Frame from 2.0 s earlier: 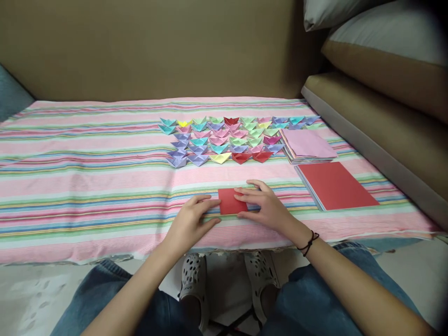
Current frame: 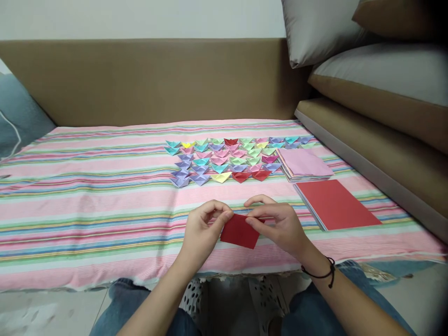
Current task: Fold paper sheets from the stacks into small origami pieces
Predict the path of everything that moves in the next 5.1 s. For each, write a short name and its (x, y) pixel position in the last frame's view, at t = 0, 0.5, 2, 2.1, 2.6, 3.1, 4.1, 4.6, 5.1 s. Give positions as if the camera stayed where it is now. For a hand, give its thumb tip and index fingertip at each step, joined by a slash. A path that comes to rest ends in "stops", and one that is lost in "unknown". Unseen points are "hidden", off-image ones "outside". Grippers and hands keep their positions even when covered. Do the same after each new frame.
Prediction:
folded red paper sheet: (240, 231) (243, 234) (247, 234) (248, 236) (238, 213) (243, 211) (239, 204) (243, 228) (245, 236)
left hand: (235, 210)/(232, 217) (243, 215)/(237, 221) (233, 218)/(235, 206) (233, 221)/(235, 207) (232, 207)/(225, 201) (228, 205)/(222, 200) (235, 214)/(233, 203) (240, 213)/(236, 214) (243, 217)/(238, 221)
right hand: (248, 219)/(245, 224) (245, 219)/(245, 221) (250, 218)/(248, 221) (250, 219)/(249, 223) (259, 201)/(246, 207) (252, 206)/(267, 201) (249, 212)/(246, 202) (249, 214)/(249, 212) (244, 219)/(246, 223)

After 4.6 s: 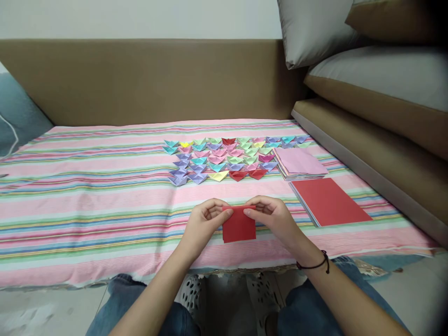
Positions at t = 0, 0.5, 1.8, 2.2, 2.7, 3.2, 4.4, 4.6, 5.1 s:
folded red paper sheet: (239, 224) (240, 232) (233, 230) (234, 234) (237, 226) (235, 215) (231, 205) (230, 201) (236, 195)
left hand: (235, 210)/(231, 211) (238, 213)/(234, 218) (226, 211)/(227, 217) (232, 217)/(234, 223) (224, 209)/(224, 215) (227, 204)/(225, 205) (220, 202)/(219, 204) (225, 204)/(224, 206) (233, 209)/(235, 211)
right hand: (244, 210)/(245, 209) (239, 215)/(241, 220) (241, 214)/(241, 218) (239, 218)/(239, 222) (246, 209)/(247, 214) (250, 205)/(251, 208) (250, 211)/(245, 215) (245, 212)/(239, 211) (242, 211)/(235, 209)

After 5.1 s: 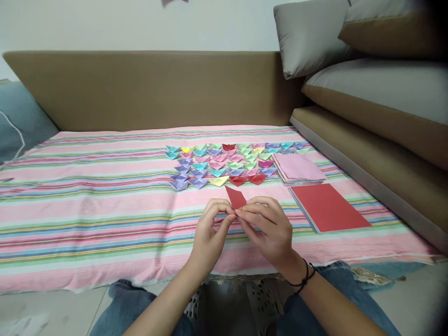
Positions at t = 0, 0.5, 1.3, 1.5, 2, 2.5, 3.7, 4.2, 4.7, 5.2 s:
folded red paper sheet: (236, 201) (234, 205) (231, 206) (230, 207) (234, 227) (235, 227) (238, 236) (236, 230) (225, 217) (237, 217)
left hand: (233, 214)/(235, 216) (234, 215)/(236, 217) (233, 215)/(236, 216) (232, 214)/(236, 215) (233, 213)/(227, 203) (233, 216)/(228, 212) (235, 216)/(234, 222) (224, 213)/(226, 219) (215, 201)/(212, 204) (222, 209)/(222, 201)
right hand: (242, 216)/(235, 214) (242, 216)/(235, 215) (241, 215)/(234, 218) (241, 215)/(233, 218) (244, 212)/(241, 214) (245, 209)/(245, 212) (241, 219)/(241, 225) (241, 216)/(240, 221) (240, 210)/(235, 216) (246, 207)/(246, 213)

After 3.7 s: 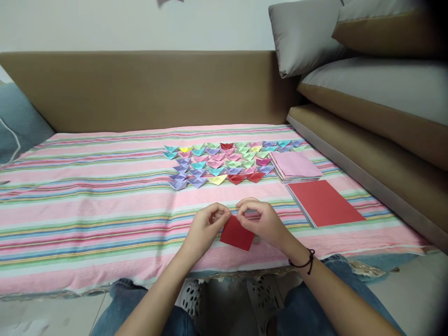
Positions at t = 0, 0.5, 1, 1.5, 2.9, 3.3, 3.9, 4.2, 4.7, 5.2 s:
folded red paper sheet: (237, 232) (235, 227) (224, 214) (236, 214) (233, 210) (230, 200) (238, 232) (238, 232) (238, 225) (237, 215)
left hand: (234, 213)/(233, 219) (223, 211)/(225, 216) (213, 199)/(211, 202) (221, 207)/(221, 199) (226, 208)/(218, 207) (229, 212)/(227, 206) (237, 215)/(234, 219) (234, 217)/(233, 221) (226, 212)/(226, 217) (219, 200)/(220, 203)
right hand: (240, 216)/(240, 222) (240, 213)/(238, 217) (238, 207)/(234, 213) (244, 204)/(244, 210) (243, 206)/(248, 204) (241, 210)/(239, 204) (235, 217)/(237, 219) (237, 217)/(237, 221) (243, 211)/(242, 214) (247, 206)/(247, 206)

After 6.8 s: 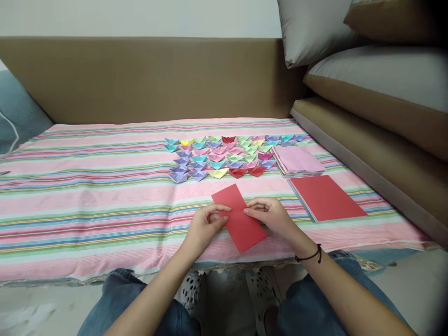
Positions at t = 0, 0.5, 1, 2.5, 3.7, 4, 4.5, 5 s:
folded red paper sheet: (239, 217) (239, 228) (239, 226) (236, 212) stops
left hand: (230, 217)/(230, 211) (247, 255)/(246, 230) (244, 245)/(247, 236) (244, 224)/(246, 225) (240, 240)/(247, 224) (242, 242)/(249, 226) stops
right hand: (243, 210)/(244, 210) (245, 216)/(240, 210) (265, 248)/(257, 231) (259, 230)/(258, 234) (256, 224)/(263, 230) (258, 223)/(265, 225) (261, 229)/(255, 224) (265, 229)/(257, 230)

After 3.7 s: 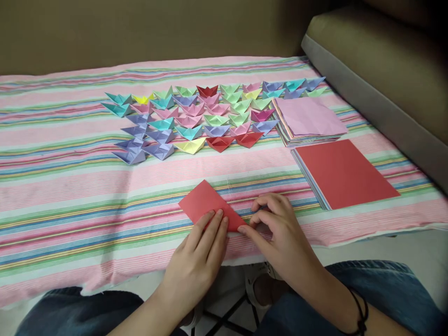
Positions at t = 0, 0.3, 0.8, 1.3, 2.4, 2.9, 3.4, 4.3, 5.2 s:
folded red paper sheet: (210, 206) (210, 207) (212, 207) (211, 207) (212, 206) (209, 204) (224, 237) (221, 246) (220, 244)
left hand: (220, 244)/(229, 223) (222, 245)/(232, 224) (225, 244)/(232, 223) (225, 243)/(232, 222) (238, 248)/(235, 220) (229, 230)/(232, 217) (216, 224)/(215, 215) (206, 230)/(207, 217) (205, 236)/(202, 226)
right hand: (242, 222)/(252, 231) (245, 221)/(255, 225) (249, 230)/(240, 225) (254, 231)/(244, 232) (256, 234)/(244, 221) (252, 228)/(236, 222) (226, 231)/(228, 220) (216, 231)/(214, 225) (216, 237)/(215, 234)

